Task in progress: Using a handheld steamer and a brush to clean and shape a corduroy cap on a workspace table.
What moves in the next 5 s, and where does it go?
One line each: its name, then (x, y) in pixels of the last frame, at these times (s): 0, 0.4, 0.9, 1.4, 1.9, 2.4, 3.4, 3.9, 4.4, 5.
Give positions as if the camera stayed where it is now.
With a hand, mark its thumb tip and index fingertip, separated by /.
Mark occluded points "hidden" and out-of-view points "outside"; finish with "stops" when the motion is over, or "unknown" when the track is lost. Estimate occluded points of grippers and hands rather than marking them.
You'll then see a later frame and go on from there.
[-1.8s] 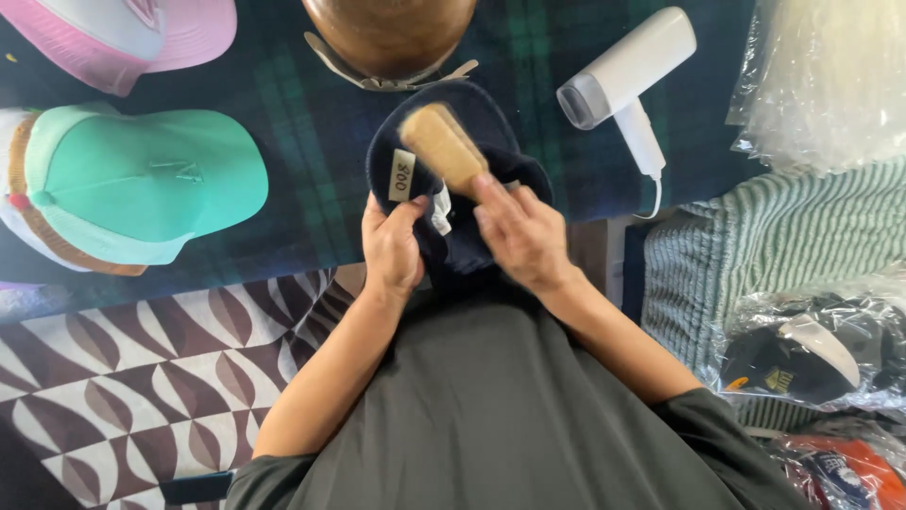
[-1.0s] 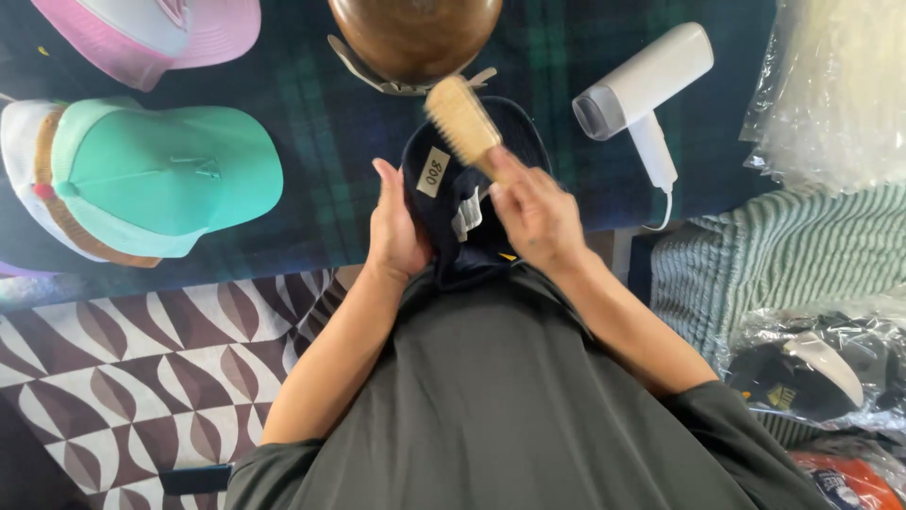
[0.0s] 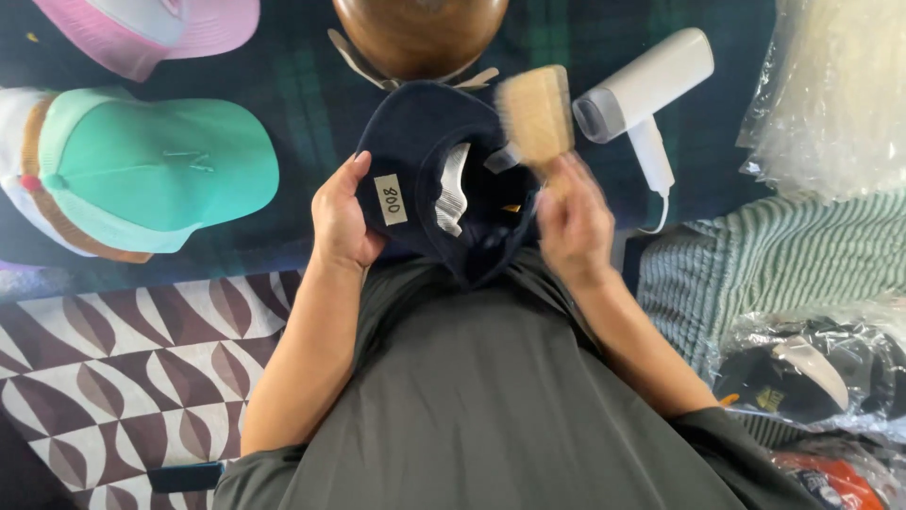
navy corduroy cap: (450, 181) (461, 183) (454, 193) (456, 147) (463, 105) (448, 115) (445, 122) (467, 117) (459, 117) (494, 100)
wooden brush: (541, 130) (498, 141) (518, 77) (569, 53) (463, 191) (497, 198) (534, 188) (459, 210) (481, 207) (508, 149)
left hand: (363, 157)/(373, 148) (381, 163)/(386, 152) (383, 141)/(367, 135) (400, 158)/(411, 139) (391, 149)/(396, 124) (399, 158)/(395, 139) (401, 106)/(410, 111) (430, 69)/(435, 71) (419, 83)/(421, 68) (456, 121)/(456, 86)
right hand: (544, 195)/(554, 166) (522, 199)/(529, 167) (537, 139)/(553, 98) (564, 98)/(596, 58) (492, 235)/(484, 207) (518, 235)/(511, 205) (574, 232)/(560, 197) (508, 232)/(484, 203) (532, 237)/(505, 207) (542, 200)/(524, 165)

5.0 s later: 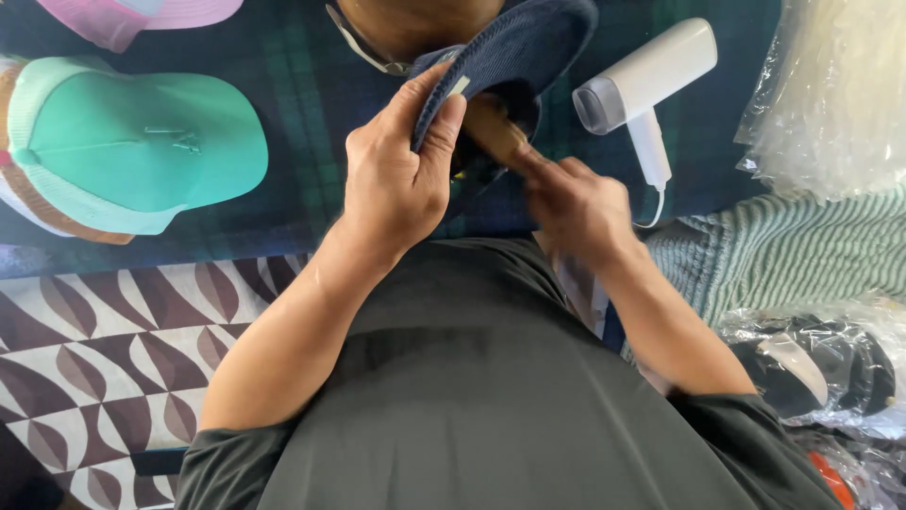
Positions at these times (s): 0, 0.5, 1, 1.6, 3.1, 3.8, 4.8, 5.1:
navy corduroy cap: (493, 88) (465, 106) (448, 118) (496, 218) (414, 180) (423, 181) (433, 171) (433, 171)
wooden brush: (504, 139) (465, 202) (573, 128) (607, 143) (495, 151) stops
white notched cap insert: (368, 57) (368, 57) (368, 57) (368, 57) (368, 57) (408, 95) (436, 198) (407, 181)
left hand: (452, 109)/(453, 72) (414, 133)/(407, 98) (378, 155)/(365, 130) (469, 290)/(498, 281) (398, 243)/(366, 216) (363, 182)/(365, 179) (439, 174)/(437, 151) (394, 170)/(397, 174)
right hand: (537, 193)/(520, 156) (504, 231)/(485, 196) (571, 182)/(582, 144) (574, 181)/(573, 168) (486, 186)/(465, 162) (485, 94)/(480, 83) (494, 142)/(499, 111) (462, 204)/(462, 179)

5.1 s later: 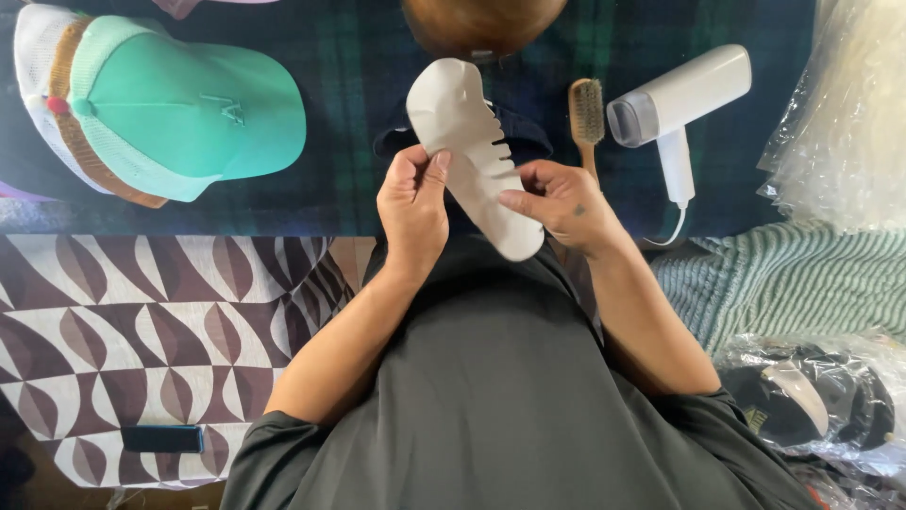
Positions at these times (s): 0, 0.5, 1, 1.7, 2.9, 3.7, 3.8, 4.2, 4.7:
navy corduroy cap: (517, 142) (517, 142) (517, 142) (517, 142) (466, 171) (469, 162) (473, 163) (473, 163) (477, 156)
white notched cap insert: (470, 159) (511, 219) (493, 227) (488, 217) (464, 140) (469, 131) (470, 132) (463, 138) (477, 131)
left hand: (439, 156)/(442, 160) (459, 201)/(450, 147) (487, 205)/(470, 210) (488, 198)/(494, 202) (417, 143)/(417, 151) (417, 144)/(431, 136) (418, 145)/(434, 134) (410, 146)/(426, 124) (426, 137)/(438, 125)
right hand: (500, 196)/(503, 172) (532, 196)/(532, 205) (508, 211)/(506, 209) (502, 203)/(503, 203) (513, 141)/(497, 130) (516, 139)/(503, 129) (524, 143)/(505, 137) (517, 147)/(498, 129) (465, 164)/(475, 155)

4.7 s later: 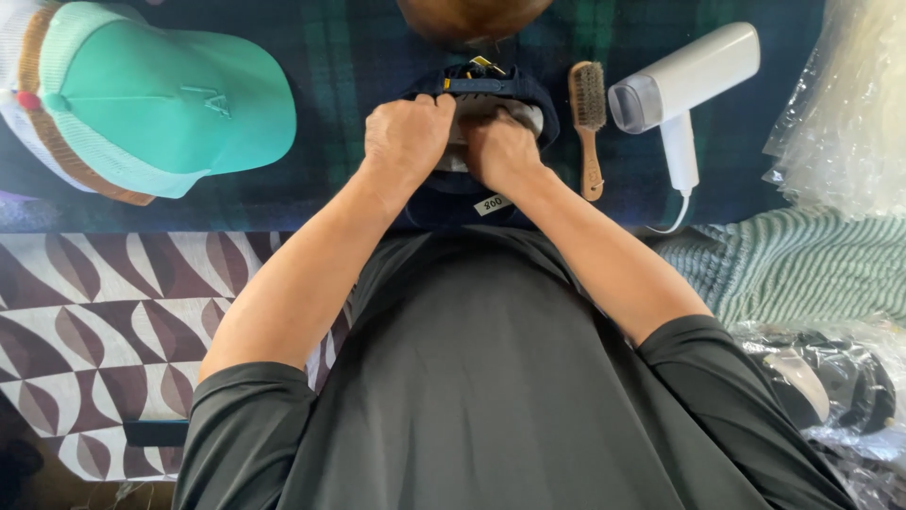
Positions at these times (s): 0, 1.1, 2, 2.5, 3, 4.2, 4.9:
white notched cap insert: (474, 116) (433, 131) (429, 143) (438, 146) (445, 148) (481, 151) (495, 148)
left hand: (421, 123)/(434, 111) (386, 126)/(397, 130) (408, 158)/(408, 167) (395, 139)/(396, 146) (402, 157)/(400, 167) (462, 128)/(457, 144) (470, 140)/(466, 137)
right hand: (461, 150)/(472, 141) (434, 112)/(438, 116) (421, 135)/(445, 137) (424, 130)/(455, 134) (425, 134)/(456, 135) (495, 142)/(500, 144) (511, 190)/(528, 179)

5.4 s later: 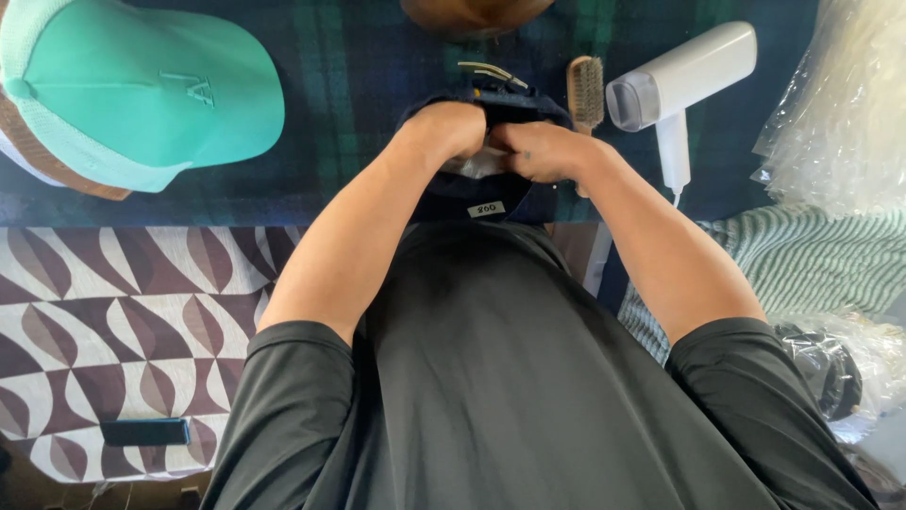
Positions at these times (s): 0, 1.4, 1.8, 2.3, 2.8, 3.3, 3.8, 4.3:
white notched cap insert: (487, 156) (513, 130) (517, 129) (517, 135) (513, 146) (497, 143) (484, 146) (465, 148)
left hand: (471, 139)/(459, 134) (484, 114)/(482, 115) (483, 110)/(479, 119) (488, 121)/(486, 124) (495, 124)/(492, 131) (477, 126)/(472, 135) (471, 120)/(465, 127) (453, 142)/(453, 133)
right hand: (495, 162)/(498, 160) (539, 158)/(553, 159) (542, 165)/(536, 163) (532, 168)/(545, 177) (525, 170)/(551, 177) (522, 140)/(529, 142) (515, 139)/(518, 135) (474, 134)/(471, 121)

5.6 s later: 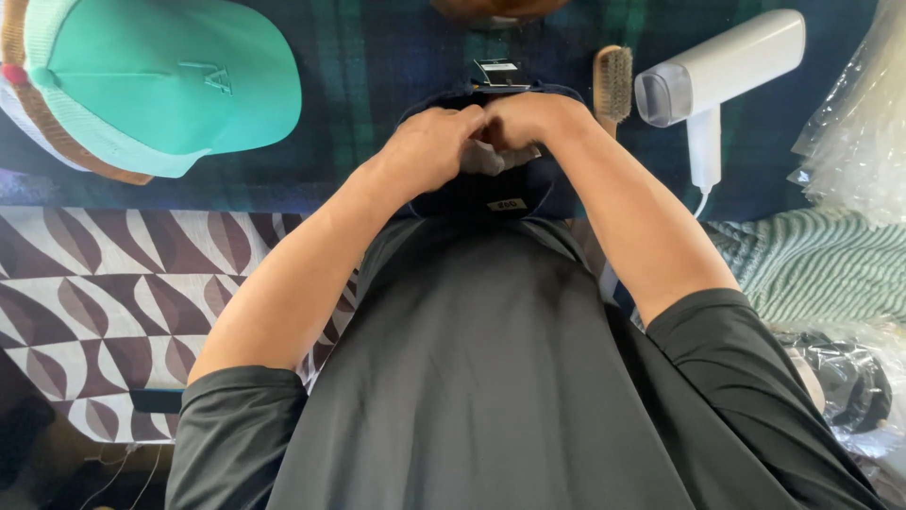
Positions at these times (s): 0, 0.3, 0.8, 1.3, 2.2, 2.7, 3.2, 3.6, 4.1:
navy corduroy cap: (493, 153) (494, 151) (487, 150) (489, 147) (487, 158) (489, 136) (491, 140) (488, 133) (485, 131)
white notched cap insert: (484, 153) (491, 150) (454, 144) (458, 139) (456, 147) (482, 129) (473, 127) (457, 116) (450, 118)
left hand: (460, 147)/(469, 140) (445, 155)/(463, 151) (456, 186)/(452, 197) (467, 177)/(464, 183) (462, 177)/(460, 179) (448, 125)/(452, 131) (428, 149)/(409, 130) (416, 140)/(404, 140) (419, 144)/(403, 126)
right hand: (499, 156)/(505, 158) (496, 147)/(500, 144) (481, 137)/(497, 124) (475, 142)/(500, 136) (473, 152)/(485, 152) (513, 119)/(506, 118) (533, 116)/(530, 120) (506, 103)/(510, 104) (493, 105)/(488, 102)

